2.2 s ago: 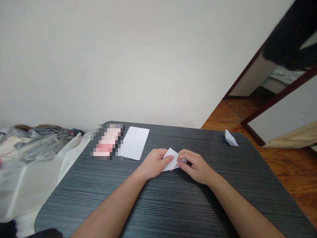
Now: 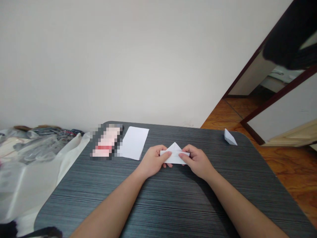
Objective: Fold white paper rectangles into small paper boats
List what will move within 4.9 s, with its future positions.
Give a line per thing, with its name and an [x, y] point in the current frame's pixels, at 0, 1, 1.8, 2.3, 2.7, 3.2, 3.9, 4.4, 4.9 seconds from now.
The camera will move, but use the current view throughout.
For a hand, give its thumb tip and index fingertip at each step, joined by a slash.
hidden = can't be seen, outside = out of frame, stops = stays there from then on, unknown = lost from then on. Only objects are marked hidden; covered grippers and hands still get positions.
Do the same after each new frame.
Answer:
folded white paper: [174, 155] [173, 156] [173, 156] [173, 156] [173, 156] [174, 153] [174, 152] [174, 151] [177, 163]
left hand: [172, 152]/[172, 157] [173, 156]/[173, 157] [173, 158]/[173, 162] [172, 157]/[172, 162] [172, 156]/[172, 160] [170, 151]/[172, 154] [168, 148]/[170, 151] [167, 148]/[166, 145] [170, 152]/[169, 141]
right hand: [181, 154]/[183, 157] [179, 155]/[179, 148] [176, 160]/[178, 164] [178, 158]/[179, 164] [180, 156]/[182, 162] [182, 154]/[184, 161] [183, 152]/[185, 160] [184, 152]/[184, 160] [184, 155]/[177, 154]

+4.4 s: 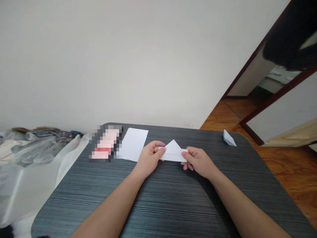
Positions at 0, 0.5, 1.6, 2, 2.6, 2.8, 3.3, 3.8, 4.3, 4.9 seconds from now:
folded white paper: [173, 152] [177, 164] [174, 156] [174, 157] [174, 158] [174, 156] [173, 158] [171, 156] [171, 156] [172, 151]
left hand: [166, 149]/[165, 146] [170, 153]/[168, 142] [169, 152]/[169, 154] [170, 154]/[170, 157] [171, 156]/[171, 160] [170, 154]/[171, 158] [171, 155]/[172, 157] [170, 153]/[171, 154] [170, 154]/[171, 156] [170, 152]/[171, 150]
right hand: [183, 153]/[184, 161] [183, 156]/[176, 154] [181, 156]/[177, 152] [181, 155]/[178, 155] [180, 156]/[179, 158] [182, 155]/[180, 157] [181, 157]/[179, 157] [185, 160]/[174, 159] [181, 163]/[174, 161] [183, 157]/[178, 158]

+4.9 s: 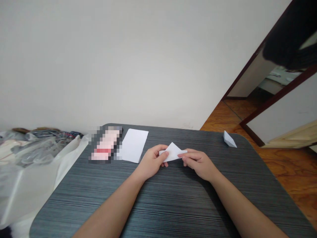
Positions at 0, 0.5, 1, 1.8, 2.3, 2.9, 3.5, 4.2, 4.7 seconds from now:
left hand: [170, 153]/[172, 151] [171, 158]/[170, 146] [169, 155]/[168, 158] [167, 151]/[167, 152] [167, 150]/[166, 147] [167, 150]/[167, 151] [172, 157]/[171, 151] [171, 153]/[171, 155] [172, 155]/[173, 157]
right hand: [184, 158]/[178, 159] [185, 156]/[179, 157] [186, 156]/[181, 159] [184, 155]/[181, 157] [183, 153]/[186, 156] [183, 152]/[188, 150] [182, 154]/[184, 148] [181, 155]/[182, 161] [179, 158]/[178, 163]

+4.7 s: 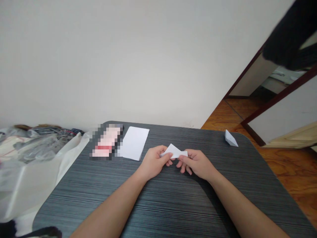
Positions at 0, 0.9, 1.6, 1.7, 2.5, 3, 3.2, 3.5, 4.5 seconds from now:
left hand: [173, 154]/[173, 156] [173, 156]/[174, 158] [175, 160]/[175, 158] [175, 160]/[175, 158] [173, 157]/[174, 156] [171, 153]/[172, 153] stops

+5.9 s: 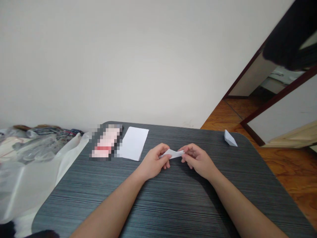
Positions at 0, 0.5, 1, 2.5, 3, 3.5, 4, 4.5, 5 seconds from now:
folded white paper: [172, 154] [171, 156] [170, 153] [170, 154] [170, 154] [170, 155] [170, 157] [169, 161] [168, 163]
left hand: [172, 155]/[171, 154] [174, 160]/[175, 161] [172, 155]/[169, 164] [173, 157]/[174, 157] stops
right hand: [183, 155]/[184, 153] [182, 155]/[181, 158] [182, 156]/[180, 154] [182, 154]/[183, 161] [181, 154]/[180, 150] [181, 156]/[182, 164] [180, 156]/[181, 164] [180, 158]/[179, 162] [181, 159]/[177, 159]

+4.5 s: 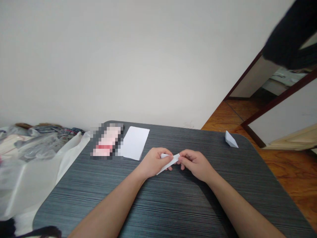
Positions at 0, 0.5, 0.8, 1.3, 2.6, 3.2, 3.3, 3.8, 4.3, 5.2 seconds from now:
folded white paper: [169, 161] [168, 163] [167, 163] [167, 163] [169, 158] [170, 156] [170, 155] [172, 155] [172, 155] [172, 165]
left hand: [174, 157]/[175, 160] [174, 156]/[175, 159] [174, 156]/[174, 159] [174, 157]/[175, 161] [174, 157]/[175, 156] [173, 156]/[174, 160] [173, 155]/[174, 159] [173, 155]/[174, 161] [173, 155]/[174, 160] [175, 159]/[180, 155]
right hand: [180, 158]/[179, 162] [181, 159]/[177, 159] [182, 159]/[177, 161] [182, 159]/[176, 160] [180, 158]/[180, 165] [180, 158]/[181, 164] [181, 157]/[182, 164] [181, 157]/[181, 164] [181, 156]/[183, 164] [181, 157]/[185, 166]

